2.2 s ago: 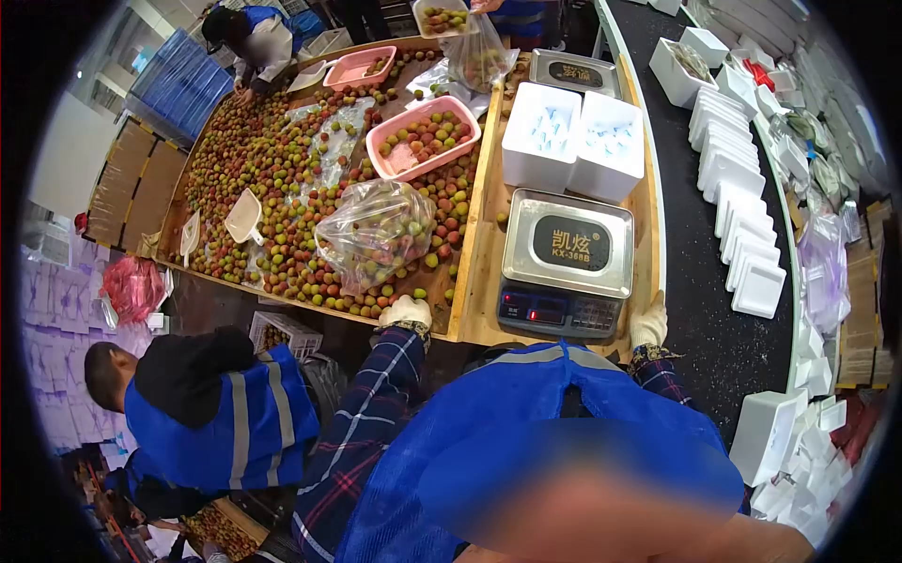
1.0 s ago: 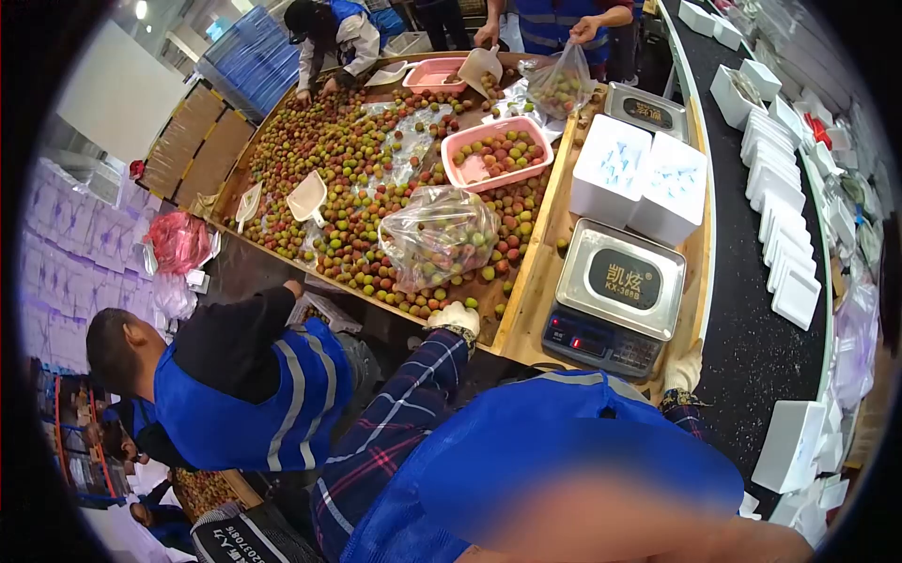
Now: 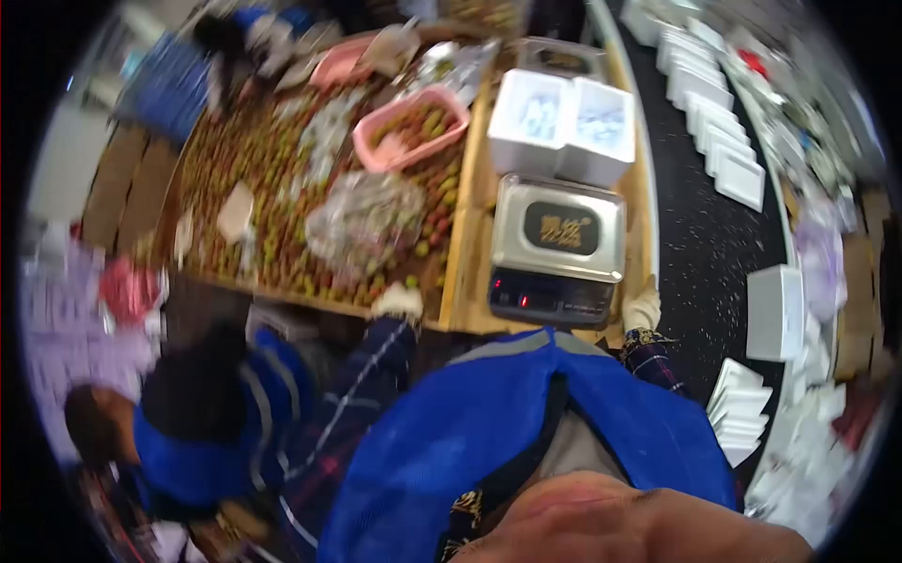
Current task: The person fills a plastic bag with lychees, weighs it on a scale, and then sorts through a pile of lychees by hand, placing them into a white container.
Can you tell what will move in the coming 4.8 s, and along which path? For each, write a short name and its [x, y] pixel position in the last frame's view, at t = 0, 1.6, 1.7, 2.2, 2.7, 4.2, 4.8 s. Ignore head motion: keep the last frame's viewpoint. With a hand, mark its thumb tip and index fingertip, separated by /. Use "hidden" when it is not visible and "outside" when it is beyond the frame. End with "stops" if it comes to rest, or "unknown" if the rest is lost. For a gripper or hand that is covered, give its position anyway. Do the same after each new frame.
clear plastic bag of lychees: [365, 225] [354, 187] [348, 184] [359, 177] [427, 162] [544, 217] [549, 208]
left hand: [412, 290]/[403, 293] [339, 193]/[335, 176] [335, 193]/[338, 173] [340, 161]/[339, 148] [373, 45]/[371, 47] [549, 150]/[569, 159] [465, 124]/[490, 128]
right hand: [630, 287]/[652, 276] [508, 278]/[539, 262] [510, 289]/[540, 275] [530, 412]/[553, 415] [564, 424]/[579, 426] [559, 212]/[593, 170] [579, 224]/[618, 190]

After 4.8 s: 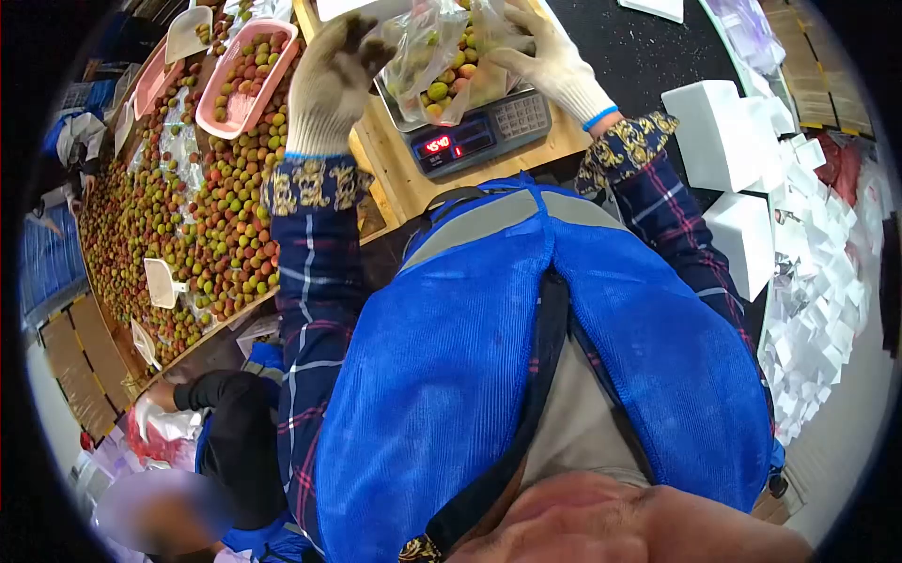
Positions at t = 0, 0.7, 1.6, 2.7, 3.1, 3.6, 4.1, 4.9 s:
clear plastic bag of lychees: [443, 62] [443, 62] [477, 48] [446, 59] [446, 59] [432, 52] [450, 66] [464, 78]
left hand: [328, 31]/[356, 18] [315, 153]/[323, 141] [463, 51]/[459, 34] [326, 154]/[323, 152] [333, 146]/[287, 145] [347, 17]/[355, 17] [471, 48]/[459, 41] [428, 58]/[423, 51]
right hand: [499, 53]/[515, 9] [579, 157]/[606, 139] [552, 86]/[573, 56] [572, 163]/[588, 145] [566, 153]/[583, 131] [473, 27]/outside [447, 62]/[437, 43] [446, 53]/[439, 62]

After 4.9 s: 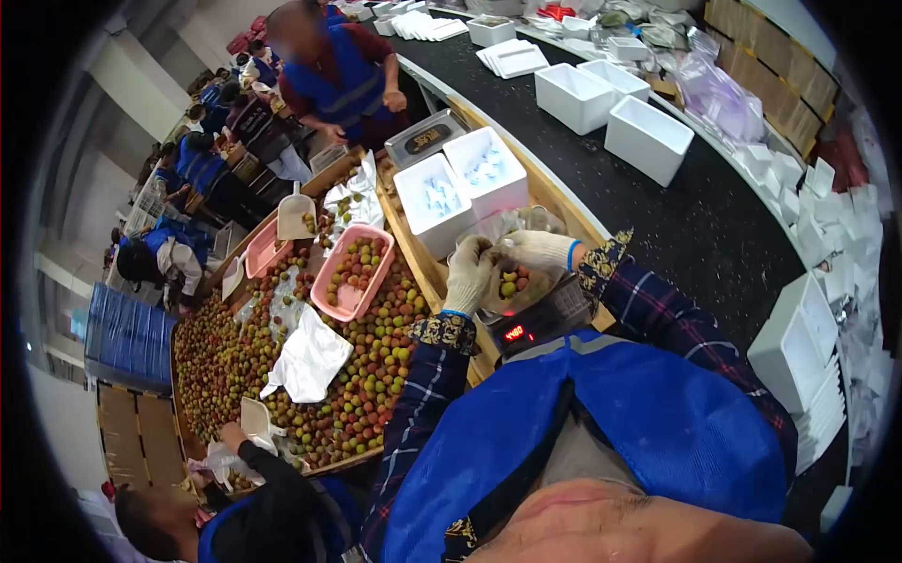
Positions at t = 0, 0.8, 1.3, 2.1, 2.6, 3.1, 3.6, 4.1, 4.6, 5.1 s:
clear plastic bag of lychees: [519, 265] [517, 271] [525, 277] [518, 269] [523, 269] [531, 272] [563, 269] [744, 183] [713, 213] [702, 192]
left hand: [490, 250]/[486, 247] [483, 246]/[489, 250] [523, 257]/[515, 240] [511, 240]/[517, 243] [476, 253]/[470, 259] [518, 245]/[517, 231] [572, 229]/[566, 237] [757, 168]/[757, 168] [706, 271]/[702, 272] [600, 317]/[594, 313]
right hand: [500, 244]/[498, 253] [507, 242]/[498, 241] [513, 255]/[506, 248] [518, 241]/[513, 232] [563, 266]/[567, 267] [524, 253]/[519, 247] [633, 259]/[624, 251] [799, 181]/[775, 168] [744, 225]/[751, 210] [716, 221]/[719, 220]

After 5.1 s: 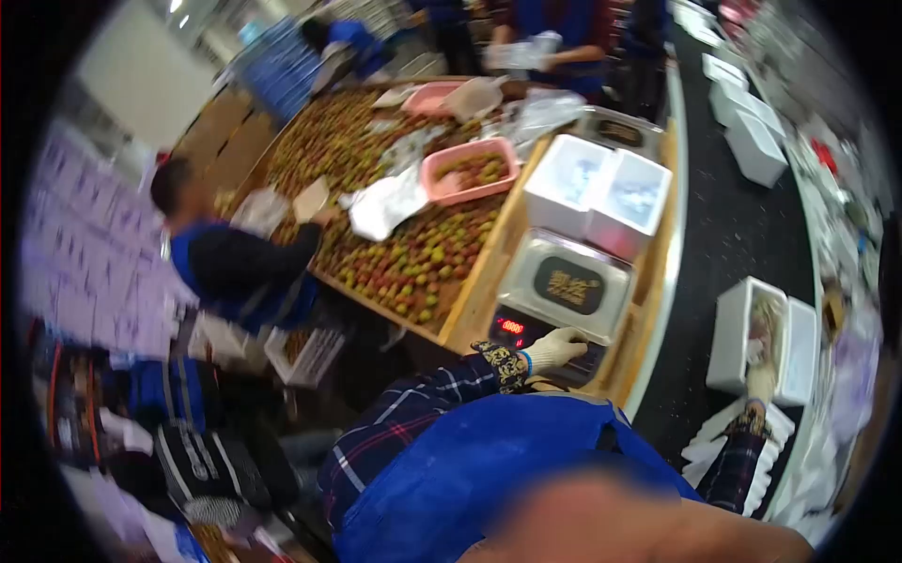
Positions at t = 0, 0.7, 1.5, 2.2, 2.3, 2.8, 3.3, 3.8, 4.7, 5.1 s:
clear plastic bag of lychees: [764, 332] [685, 444] outside outside outside outside outside outside outside hidden
left hand: [584, 349]/[585, 344] [403, 401]/[402, 402] [456, 454]/[459, 459] [418, 436]/[420, 439] [427, 446]/[432, 450] [449, 451]/[448, 453] [446, 454]/[448, 462] [390, 445]/[390, 451] [376, 328]/[376, 328] [356, 390]/[356, 393]
right hand: [753, 364]/[757, 366] [444, 294]/[439, 271] [426, 306]/[417, 289] [423, 308]/[416, 290] [423, 307]/[416, 290] [424, 307]/[416, 290] [418, 314]/[422, 306] [418, 310]/[416, 304] [409, 307]/[412, 295] [410, 306]/[416, 295]

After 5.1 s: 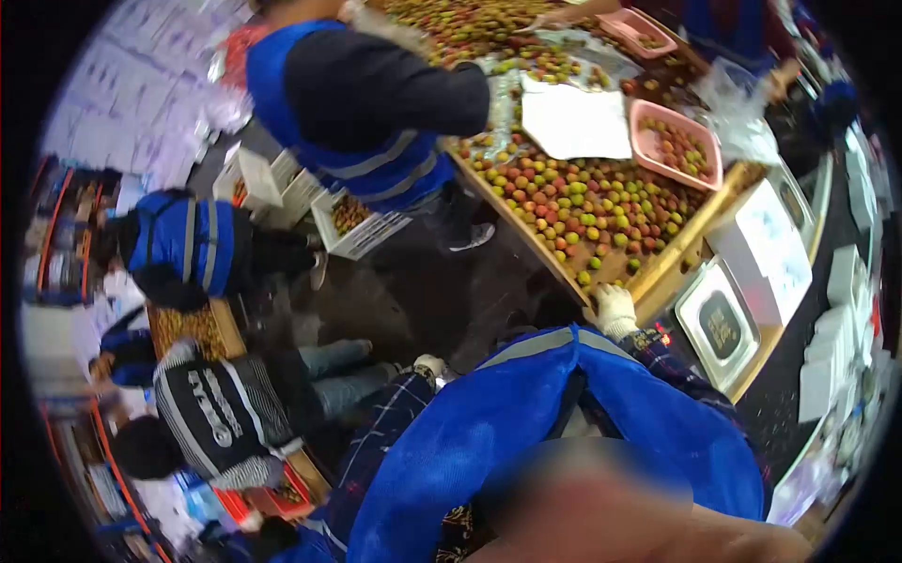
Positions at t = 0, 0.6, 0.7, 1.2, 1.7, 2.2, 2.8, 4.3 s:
left hand: [446, 363]/[442, 363] [438, 382]/[433, 388] [431, 382]/[429, 389] [354, 331]/[358, 335] [319, 272]/[322, 274] [287, 240]/[291, 240] [268, 202]/[272, 202] [261, 115]/[264, 118]
right hand: [585, 309]/[593, 295] [508, 223]/[523, 201] [502, 228]/[513, 205] [529, 222]/[535, 210] [533, 218]/[548, 216] [446, 279]/[464, 276] [370, 252]/[383, 251] [358, 67]/[365, 67]

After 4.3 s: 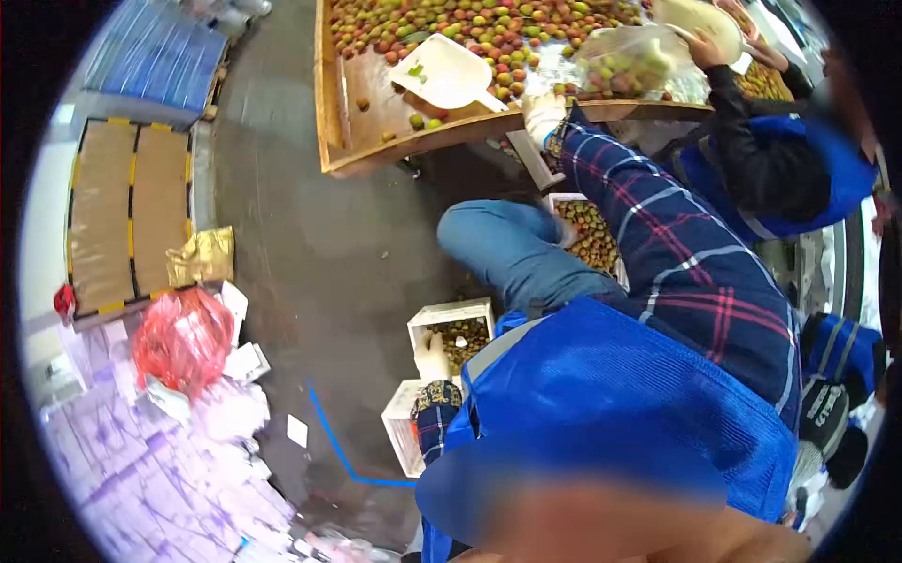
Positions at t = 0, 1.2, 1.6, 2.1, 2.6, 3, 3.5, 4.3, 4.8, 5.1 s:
white plastic scoop: [443, 73] [354, 96] [369, 99] [380, 69] stops
green leaf: hidden [418, 40] [418, 40] [418, 40] [418, 40] [418, 40] [421, 94] [450, 46] [478, 54] [506, 66]
left hand: [438, 334]/[439, 332] [377, 122]/[375, 125] [355, 134]/[346, 130] [460, 28]/[451, 11] [522, 71]/[521, 59] [500, 30]/[509, 35] [423, 76]/[427, 79] [458, 35]/[463, 39] [490, 55]/[497, 55] [520, 67]/[535, 69]
right hand: [528, 108]/[528, 103] [416, 106]/[420, 104] [475, 36]/[480, 17] [583, 66]/[583, 51] [528, 24]/[529, 20] [508, 27]/[504, 30] [421, 51]/[418, 53] outside [485, 42]/[484, 45] [516, 68]/[519, 59]

